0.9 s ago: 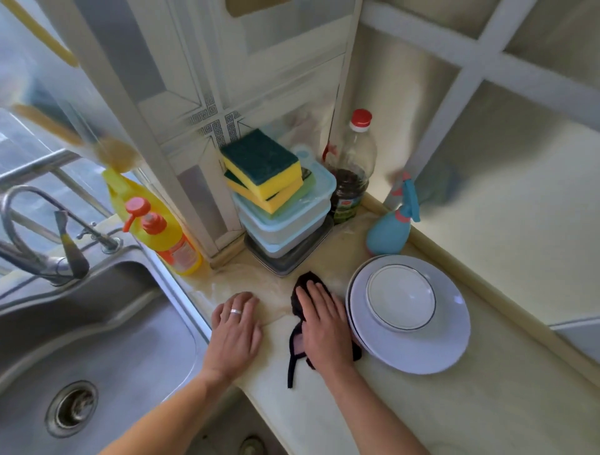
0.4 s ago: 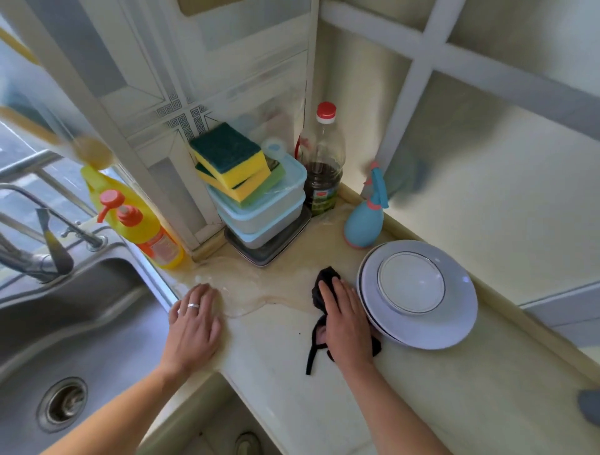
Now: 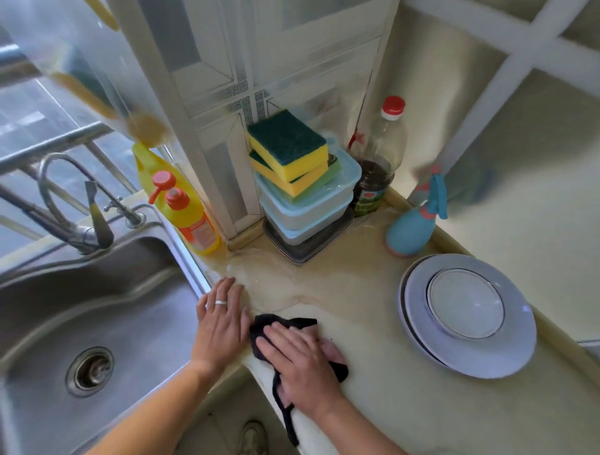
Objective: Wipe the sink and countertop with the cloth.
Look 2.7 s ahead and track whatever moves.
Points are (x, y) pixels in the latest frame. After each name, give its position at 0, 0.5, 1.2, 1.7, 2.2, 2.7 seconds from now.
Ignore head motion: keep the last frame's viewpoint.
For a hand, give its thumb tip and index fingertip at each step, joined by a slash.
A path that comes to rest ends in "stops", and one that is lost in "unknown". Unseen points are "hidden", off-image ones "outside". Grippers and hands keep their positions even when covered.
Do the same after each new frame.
black and pink cloth: (296, 358) (274, 297) (360, 312) (320, 381) (448, 431) (534, 443)
left hand: (243, 308)/(240, 292) (237, 307)/(232, 293) (244, 313)/(241, 298) (270, 335)/(269, 316) (371, 393)/(371, 371) (409, 390)/(411, 365)
right hand: (282, 359)/(261, 339) (252, 296)/(253, 269) (356, 310)/(359, 277) (302, 394)/(289, 347) (433, 424)/(428, 382) (533, 433)/(553, 401)

